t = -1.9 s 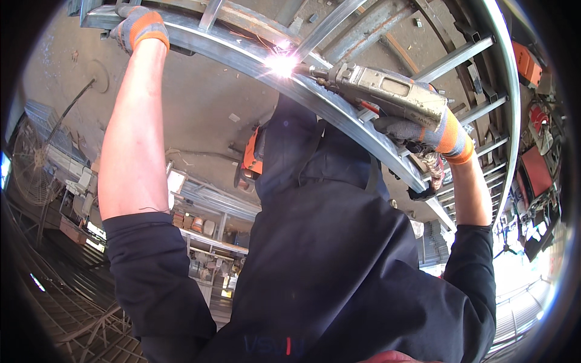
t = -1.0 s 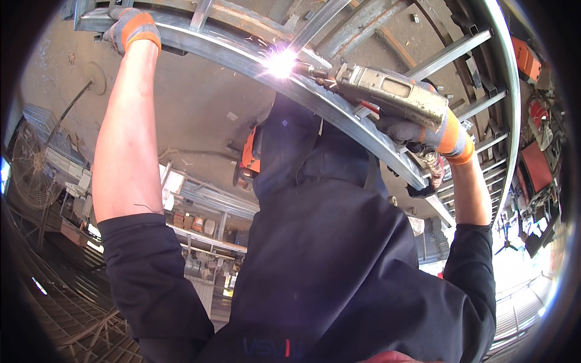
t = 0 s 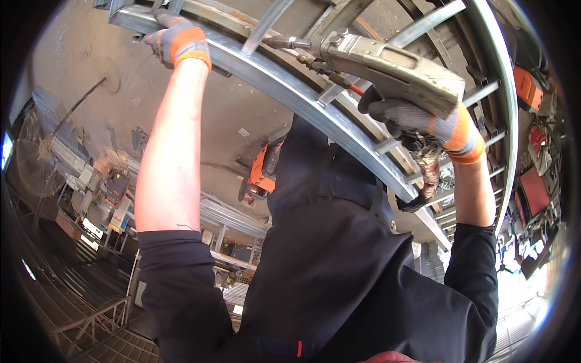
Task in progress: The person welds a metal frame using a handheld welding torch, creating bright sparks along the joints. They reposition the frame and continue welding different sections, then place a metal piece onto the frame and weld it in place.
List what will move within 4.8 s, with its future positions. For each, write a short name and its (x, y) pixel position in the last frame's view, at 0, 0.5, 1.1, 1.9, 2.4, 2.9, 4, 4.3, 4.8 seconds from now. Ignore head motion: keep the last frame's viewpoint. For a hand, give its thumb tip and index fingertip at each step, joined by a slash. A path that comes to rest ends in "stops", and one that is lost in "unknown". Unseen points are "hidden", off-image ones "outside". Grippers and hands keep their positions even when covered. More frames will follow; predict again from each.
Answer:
handheld welding torch: (386, 69) (344, 65) (342, 64) (345, 65) (349, 65) (352, 67) (339, 33) (246, 5) (236, 2)
left hand: (164, 15)/(158, 39) (165, 15)/(150, 43) (167, 14)/(148, 43) (168, 14)/(148, 42) (166, 14)/(148, 42) (168, 10)/(148, 41) (112, 21)/(129, 22) (129, 1)/(117, 14) (118, 4)/(116, 12)
right hand: (386, 113)/(370, 79) (348, 106)/(333, 73) (342, 106)/(329, 74) (348, 104)/(335, 76) (349, 105)/(337, 76) (354, 109)/(340, 80) (324, 95)/(317, 32) (242, 44)/(231, 7) (227, 36)/(221, 10)

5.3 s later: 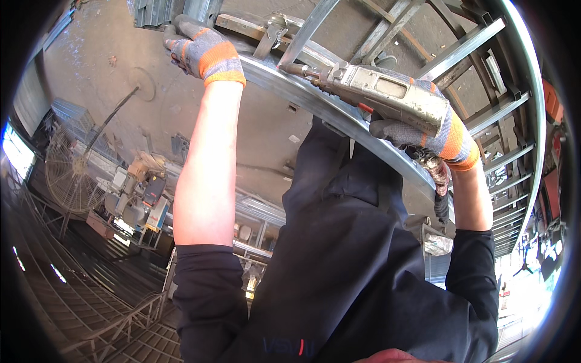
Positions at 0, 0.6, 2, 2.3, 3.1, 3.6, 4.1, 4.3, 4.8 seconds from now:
handheld welding torch: (386, 94) (388, 93) (393, 96) (394, 97) (467, 288) (407, 315) (410, 291) (409, 298) (426, 282)
left hand: (179, 28)/(174, 39) (193, 32)/(187, 35) (181, 21)/(176, 36) (180, 22)/(172, 27) (200, 10)/(189, 10) (292, 4)/outside (432, 222)/(444, 214) (437, 239)/(448, 236) (456, 229)/(461, 222)
right hand: (382, 135)/(369, 93) (381, 131)/(369, 92) (390, 134)/(377, 100) (391, 137)/(375, 100) (452, 283)/(490, 280) (399, 316)/(415, 309) (407, 293)/(415, 289) (409, 299)/(415, 295) (430, 280)/(431, 277)

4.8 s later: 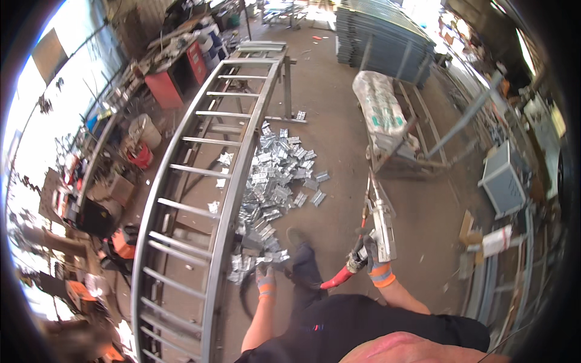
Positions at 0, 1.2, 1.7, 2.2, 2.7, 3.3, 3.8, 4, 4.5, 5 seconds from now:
handheld welding torch: (382, 229) (339, 180) (341, 184) (341, 181) (344, 179) (347, 179) (349, 182) (348, 185) (346, 186) (330, 192)
stack of stamped metal ornaments: hidden (269, 197) (291, 205) (305, 204) (309, 192) (323, 183) (322, 205) (321, 209) (327, 209) (286, 167)
left hand: (270, 266)/(262, 260) (270, 206)/(273, 204) (298, 212)/(292, 206) (309, 208)/(301, 203) (306, 196)/(307, 193) (323, 188)/(321, 172) (324, 210)/(317, 203) (323, 216)/(319, 208) (327, 215)/(328, 207) (297, 172)/(269, 165)
right hand: (367, 236)/(364, 228) (337, 183)/(335, 184) (338, 189)/(338, 186) (338, 183)/(337, 183) (340, 182)/(340, 179) (343, 180)/(343, 181) (345, 184)/(345, 184) (345, 189)/(345, 187) (344, 190)/(344, 188) (332, 195)/(328, 197)

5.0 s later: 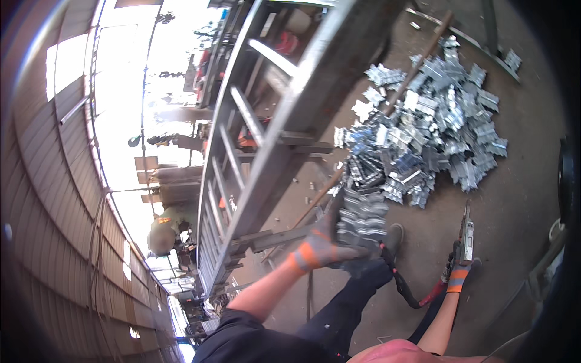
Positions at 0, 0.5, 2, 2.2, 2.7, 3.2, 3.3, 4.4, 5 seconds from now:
handheld welding torch: (466, 240) (448, 236) (450, 252) (454, 252) (454, 252) (458, 250) (458, 250) (336, 342) (252, 361)
stack of stamped metal ornaments: (361, 218) (244, 71) hidden hidden hidden hidden hidden (229, 79) (229, 79)
stack of stamped metal ornaments: hidden hidden (396, 169) (404, 176) (429, 179) (437, 163) (436, 163) (236, 263) (214, 240)
left hand: (361, 249)/(339, 188) (240, 53)/(245, 56) (403, 181)/(402, 168) (411, 183)/(405, 170) (430, 188)/(422, 171) (437, 182)/(440, 166) (437, 182)/(439, 167) (231, 270)/(238, 254) (210, 242)/(213, 240)
right hand: (461, 249)/(458, 242) (441, 250)/(442, 247) (440, 257)/(454, 243) (442, 257)/(456, 244) (443, 257)/(458, 242) (448, 255)/(462, 241) (448, 255)/(463, 240) (322, 337)/(336, 321) (250, 352)/(256, 343)

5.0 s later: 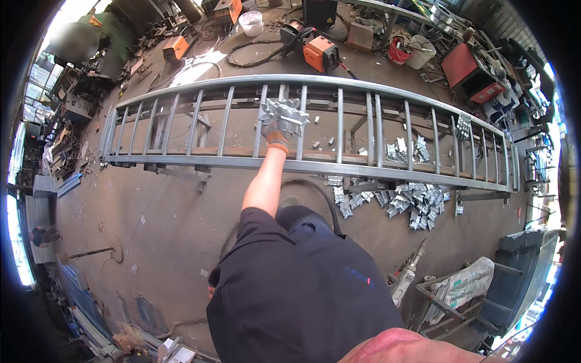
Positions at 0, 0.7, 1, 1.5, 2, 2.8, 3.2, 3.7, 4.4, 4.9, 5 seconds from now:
handheld welding torch: (404, 283) (367, 256) (358, 259) (296, 239) (223, 222) (101, 223) (57, 274) (63, 220) (84, 160) (104, 157) (100, 156)
stack of stamped metal ornaments: (283, 116) (219, 105) (198, 103) (190, 131) (164, 107) (129, 119) (116, 141) (110, 132) (122, 139) (127, 130) (127, 130)
left hand: (276, 113)/(274, 112) (209, 104)/(210, 104) (194, 95)/(193, 97) (177, 122)/(179, 121) (156, 111)/(159, 110) (124, 120)/(129, 114) (111, 137)/(115, 133) (108, 130)/(112, 129) (119, 139)/(123, 140) (124, 132)/(129, 134) (124, 132)/(129, 133)
right hand: (398, 277)/(403, 267) (352, 257)/(363, 249) (342, 259)/(355, 252) (319, 246)/(334, 237) (217, 222)/(228, 212) (98, 223)/(115, 212) (46, 280)/(46, 275) unknown

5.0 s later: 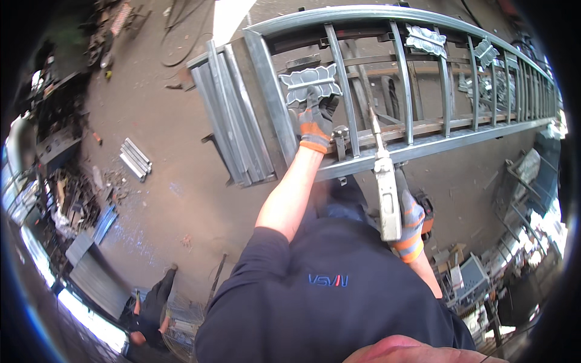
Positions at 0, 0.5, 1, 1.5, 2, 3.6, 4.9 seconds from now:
handheld welding torch: (388, 193) (394, 221) (358, 157) (351, 143) (346, 140) (347, 137) (345, 135)
left hand: (309, 90)/(315, 89) (323, 99)/(329, 93) (318, 91)/(325, 93) (328, 94)/(330, 95) (329, 91)/(332, 97) (327, 92)/(329, 99) (331, 93)/(333, 94)
right hand: (376, 207)/(394, 176) (373, 233)/(392, 200) (344, 176)/(351, 153) (342, 163)/(352, 130) (336, 161)/(342, 142) (334, 159)/(342, 140) (337, 153)/(343, 126)

